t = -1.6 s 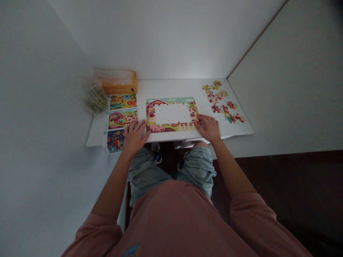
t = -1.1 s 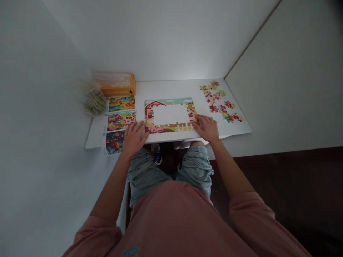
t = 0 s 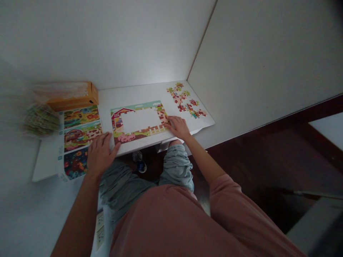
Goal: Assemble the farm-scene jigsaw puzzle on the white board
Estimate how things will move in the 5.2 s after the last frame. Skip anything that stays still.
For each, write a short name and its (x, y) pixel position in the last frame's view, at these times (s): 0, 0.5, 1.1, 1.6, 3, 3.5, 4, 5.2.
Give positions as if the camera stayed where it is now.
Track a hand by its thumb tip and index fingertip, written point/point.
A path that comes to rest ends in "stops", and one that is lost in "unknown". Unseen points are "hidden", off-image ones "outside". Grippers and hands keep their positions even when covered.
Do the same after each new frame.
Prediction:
teal and brown puzzle piece: (195, 114) (195, 114) (193, 117) (180, 118) (179, 112) stops
cow legs puzzle piece: (178, 100) (178, 100) (178, 100) (178, 100) (178, 100) (174, 96) (168, 95) (162, 118)
right hand: (170, 126)/(169, 118) (199, 119)/(202, 113) (194, 122)/(194, 114) (179, 117)/(181, 111) (181, 108)/(183, 104) (175, 98)/(180, 96) (171, 100)/(171, 95) (171, 123)/(166, 117)

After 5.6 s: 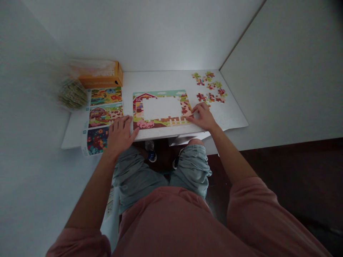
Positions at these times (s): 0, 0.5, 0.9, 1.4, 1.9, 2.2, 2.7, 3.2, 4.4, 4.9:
cow legs puzzle piece: (186, 109) (186, 110) (185, 112) (184, 111) (180, 112) stops
left hand: (139, 131)/(135, 118) (141, 131)/(138, 118) (159, 128)/(158, 124) (158, 128)/(159, 126) (159, 128)/(160, 125) (159, 128)/(160, 125) (160, 128)/(160, 124) (164, 123)/(164, 115) (177, 117)/(175, 110) (179, 128)/(181, 117)
right hand: (192, 118)/(192, 112) (194, 115)/(192, 112) (194, 114)/(192, 112) (194, 114)/(192, 113) (190, 120)/(185, 115) (189, 120)/(187, 110) (188, 121)/(185, 110) stops

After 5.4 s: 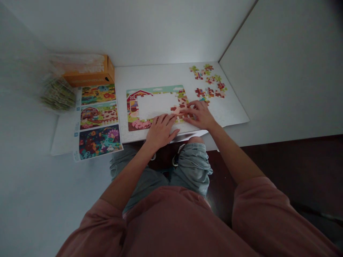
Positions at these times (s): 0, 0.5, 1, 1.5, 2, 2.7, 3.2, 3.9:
spotted cow back puzzle piece: (220, 94) (220, 94) (220, 94) (220, 94) (221, 91) (177, 94) (174, 101) (174, 103)
left hand: (179, 130)/(181, 117) (181, 129)/(184, 114) (183, 124)/(183, 114) (181, 125)/(180, 114) (181, 126)/(178, 113) (178, 120)/(171, 107) (180, 116)/(176, 103) unknown
right hand: (188, 119)/(184, 111) (190, 117)/(189, 103) (227, 96)/(232, 87) (227, 97)/(231, 93) (223, 95)/(225, 88) (183, 91)/(183, 88) (181, 97)/(181, 96) (182, 99)/(181, 97)

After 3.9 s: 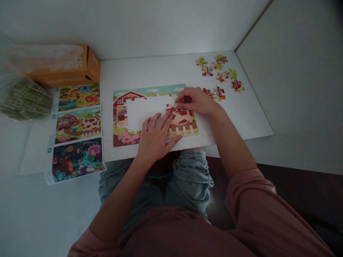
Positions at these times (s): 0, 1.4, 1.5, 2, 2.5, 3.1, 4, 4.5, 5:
spotted cow back puzzle piece: (173, 109) (173, 109) (173, 110) (173, 109) (186, 82) (181, 91) (171, 108) stops
right hand: (182, 108)/(181, 105) (184, 110)/(181, 104) (184, 110)/(181, 104) (185, 112)/(182, 105) (188, 88)/(190, 71) (187, 93)/(188, 83) (179, 107)/(178, 102) (181, 108)/(179, 103) (209, 72)/(208, 70)

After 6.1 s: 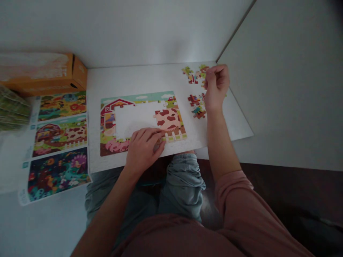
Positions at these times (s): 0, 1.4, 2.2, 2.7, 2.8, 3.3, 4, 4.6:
cow face puzzle piece: hidden (210, 87) (156, 108) (149, 117) stops
left hand: (164, 145)/(170, 135) (164, 145)/(168, 142) (152, 139)/(154, 132) (156, 137)/(152, 123) (159, 139)/(155, 124) (160, 139)/(155, 125) (157, 139)/(153, 133) (160, 143)/(161, 142)
right hand: (217, 75)/(209, 75) (212, 90)/(215, 85) (168, 108)/(166, 103) (156, 115)/(154, 111) (157, 112)/(155, 108) (160, 117)/(157, 117) (164, 108)/(162, 108) (179, 89)/(176, 88)

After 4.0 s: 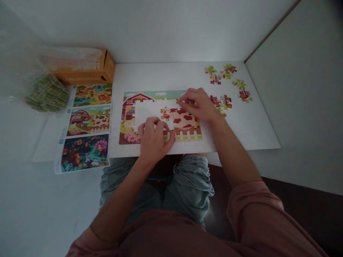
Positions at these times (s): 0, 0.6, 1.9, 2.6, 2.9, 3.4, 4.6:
light green grass puzzle piece: (226, 75) (226, 75) hidden (191, 91) (192, 86) (166, 122) (166, 123)
left hand: (175, 135)/(171, 128) (177, 139)/(178, 138) (174, 135)/(176, 135) (168, 135)/(169, 128) (157, 133)/(156, 125) (164, 138)/(164, 125) (169, 143)/(170, 129)
right hand: (185, 105)/(182, 104) (204, 86)/(200, 86) unknown

